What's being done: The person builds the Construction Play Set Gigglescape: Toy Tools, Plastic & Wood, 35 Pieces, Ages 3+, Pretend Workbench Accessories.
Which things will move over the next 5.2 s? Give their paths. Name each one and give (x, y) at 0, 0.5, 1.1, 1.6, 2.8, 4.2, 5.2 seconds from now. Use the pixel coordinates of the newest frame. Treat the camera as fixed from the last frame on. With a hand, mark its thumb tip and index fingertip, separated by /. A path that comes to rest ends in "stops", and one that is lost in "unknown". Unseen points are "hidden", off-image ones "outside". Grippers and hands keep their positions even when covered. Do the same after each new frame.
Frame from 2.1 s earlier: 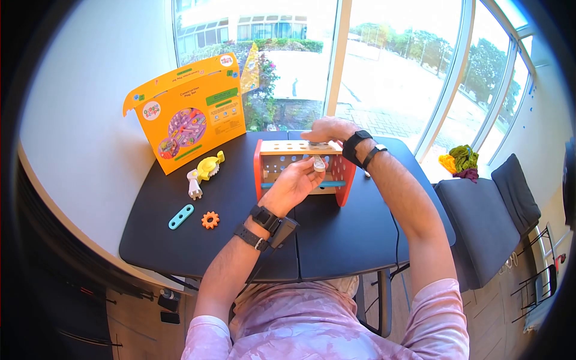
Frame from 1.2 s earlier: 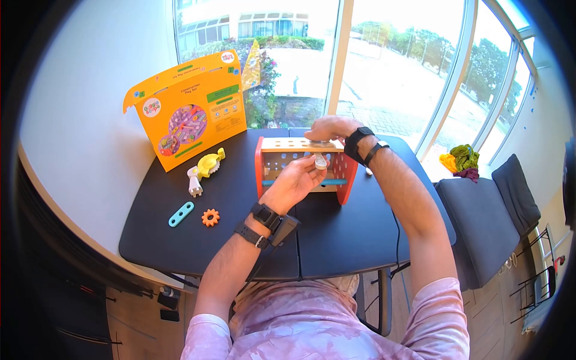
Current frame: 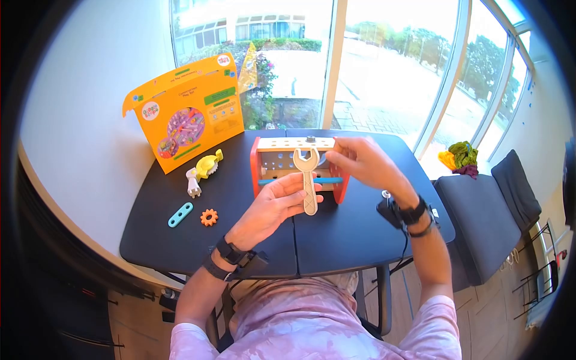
toy wrench: (308, 180) (309, 194) (380, 139) (391, 173) (390, 181) stops
gray round screw: (311, 139) (311, 139) (311, 139) (311, 139) (312, 174) stops
left hand: (306, 190)/(316, 176) (306, 200)/(316, 194) (271, 175)/(279, 163) (241, 145)/(243, 139) (252, 198)/(253, 179) (255, 193)/(254, 178) (205, 185)/(202, 171)
right hand: (327, 154)/(342, 162) (324, 215)/(312, 202) (385, 157)/(384, 150) (397, 178)/(398, 175) (339, 193)/(339, 179) (335, 187)/(338, 175) (413, 206)/(407, 202)

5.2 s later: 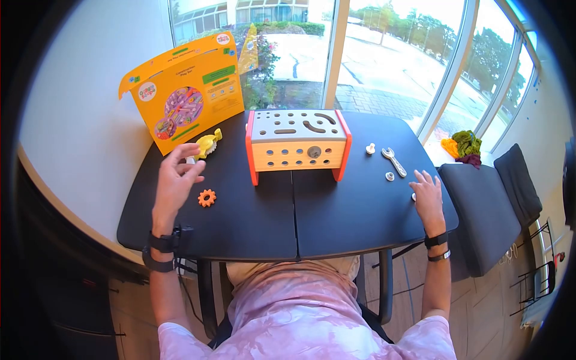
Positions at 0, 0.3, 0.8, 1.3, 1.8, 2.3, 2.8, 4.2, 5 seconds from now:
orange gear: (207, 198) (207, 198) (212, 201) (271, 165) (279, 153) (283, 152) (285, 152) (283, 153) (284, 157)
long white bolt: (414, 196) (415, 198) (394, 194) (355, 188) (326, 172) (292, 163) (289, 161) (286, 157) (285, 163)
left hand: (201, 163)/(199, 148) (197, 190)/(194, 178) (216, 201)/(212, 187) (265, 166)/(263, 158) (273, 157)/(269, 149) (278, 155)/(273, 148) (279, 155)/(277, 145) (256, 142)/(262, 130) (255, 147)/(261, 134)
right hand: (418, 190)/(412, 185) (419, 195)/(418, 198) (396, 193)/(396, 183) (359, 193)/(358, 178) (331, 181)/(331, 170) (296, 171)/(301, 168) (288, 164)/(294, 166) (288, 156)/(298, 159) (334, 194)/(336, 194)

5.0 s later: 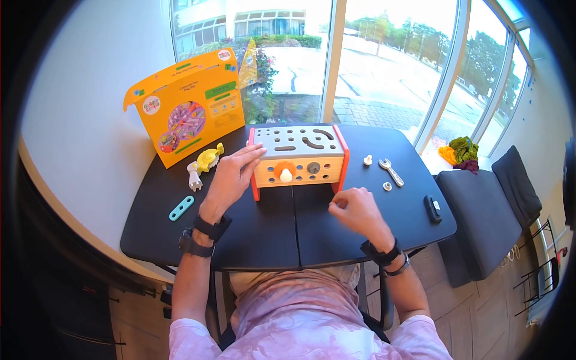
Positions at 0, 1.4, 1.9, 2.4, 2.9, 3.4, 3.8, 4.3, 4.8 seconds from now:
short white bolt: (368, 160) (363, 126) (335, 140) stops
right hand: (333, 204)/(335, 204) (364, 131)/(362, 124) (335, 142)/(332, 135) (330, 148)/(332, 138) (335, 146)/(336, 135) (335, 147)/(335, 138) (335, 147)/(334, 139) (333, 146)/(338, 140) (335, 148)/(338, 134)

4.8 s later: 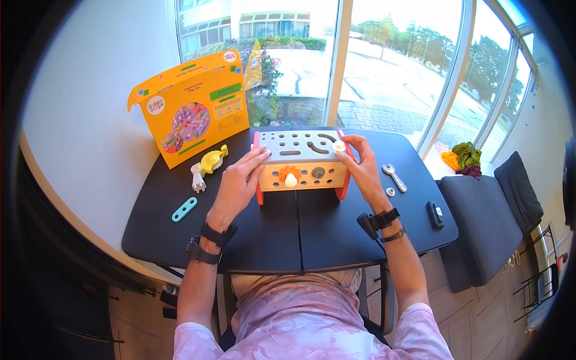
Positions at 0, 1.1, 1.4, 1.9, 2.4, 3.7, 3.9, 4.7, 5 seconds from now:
yellow toy circular saw: (209, 164) (209, 164) (210, 164) (211, 149) (257, 100) (265, 118) (265, 118) (265, 126) (266, 131)
left hand: (263, 165)/(268, 152) (258, 165)/(263, 150) (212, 155)/(205, 145) (208, 163)/(200, 171) (263, 115)/(265, 109) (266, 135)/(267, 126) (266, 150)/(255, 129) (263, 180)/(257, 130) (262, 181)/(256, 130)
right hand: (340, 152)/(343, 139) (347, 168)/(347, 141) (348, 169)/(346, 141) (348, 167)/(347, 140) (348, 168)/(346, 140) (350, 166)/(349, 138) (348, 156)/(347, 124) (289, 162)/(272, 137) (290, 173)/(272, 150)

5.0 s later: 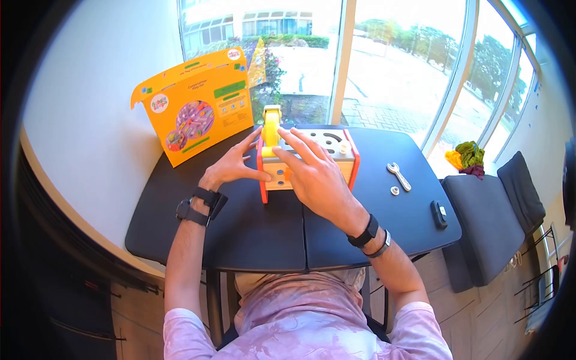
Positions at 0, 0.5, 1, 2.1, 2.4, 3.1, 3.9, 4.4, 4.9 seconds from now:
yellow toy circular saw: (271, 130) (271, 128) (272, 130) (270, 117) stops
teal three-hole plank: (197, 202) (197, 202) (197, 202) (197, 202) (197, 202) (189, 206) (194, 198) (257, 158) (271, 147)
left hand: (267, 180)/(261, 129) (269, 179)/(263, 129) (269, 179)/(262, 129) (259, 180)/(248, 126) (210, 191)/(203, 161) (190, 221)/(181, 200) (189, 212)/(187, 200) (244, 170)/(249, 153) (259, 153)/(261, 138)
right hand: (296, 172)/(278, 148) (295, 157)/(279, 130) (291, 168)/(276, 150) (289, 153)/(283, 110) (309, 163)/(301, 135) (297, 158)/(282, 134) (292, 151)/(282, 124) (280, 169)/(278, 155) (287, 153)/(287, 143)

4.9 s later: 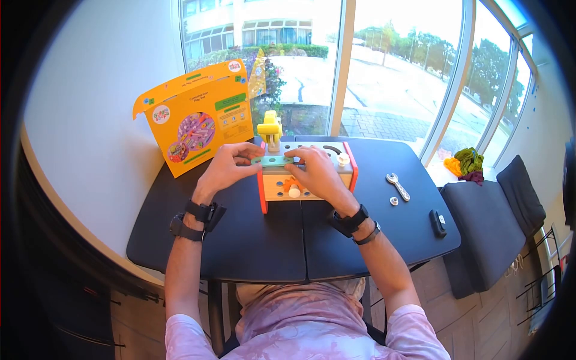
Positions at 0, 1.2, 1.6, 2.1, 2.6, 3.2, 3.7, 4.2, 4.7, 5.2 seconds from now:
wooden toy workbench with red sides: (306, 172) (306, 172) (306, 172) (307, 174) (308, 164) (309, 157) stops
orange gear: (292, 186) (292, 186) (292, 186) (292, 186) (308, 176) (312, 166) stops
long white bolt: (294, 192) (294, 192) (294, 192) (294, 192) (311, 179) (316, 169) stops
short white bolt: (343, 159) (343, 159) (343, 159) (343, 159) (342, 143) (341, 133) stops
yellow toy circular saw: (271, 129) (271, 129) (271, 129) (271, 129) (281, 125) (286, 120) stops
teal three-hole plank: (272, 161) (274, 161) (274, 160) (274, 160) (283, 156) (288, 149) stops
small white nut: (394, 201) (394, 201) (394, 201) (394, 201) (394, 201) (394, 201) (394, 201) (394, 201) (374, 198) (355, 195)
gray round screw: (323, 185) (323, 185) (323, 185) (323, 185) (330, 169) (332, 159) stops
left hand: (261, 167)/(262, 152) (259, 161)/(264, 146) (242, 160)/(248, 156) (255, 205)/(263, 194) (272, 211)/(278, 193) (279, 204)/(283, 185) (258, 216)/(263, 199) (252, 243)/(253, 233) (252, 247)/(252, 238) (253, 246)/(252, 239)
right hand: (287, 167)/(288, 157) (290, 170)/(294, 163) (315, 165)/(316, 157) (346, 202)/(348, 182) (350, 178)/(346, 163) (349, 167)/(345, 154) (382, 171)/(378, 161) (392, 203)/(390, 194) (387, 198)/(385, 192) (352, 197)/(352, 192)

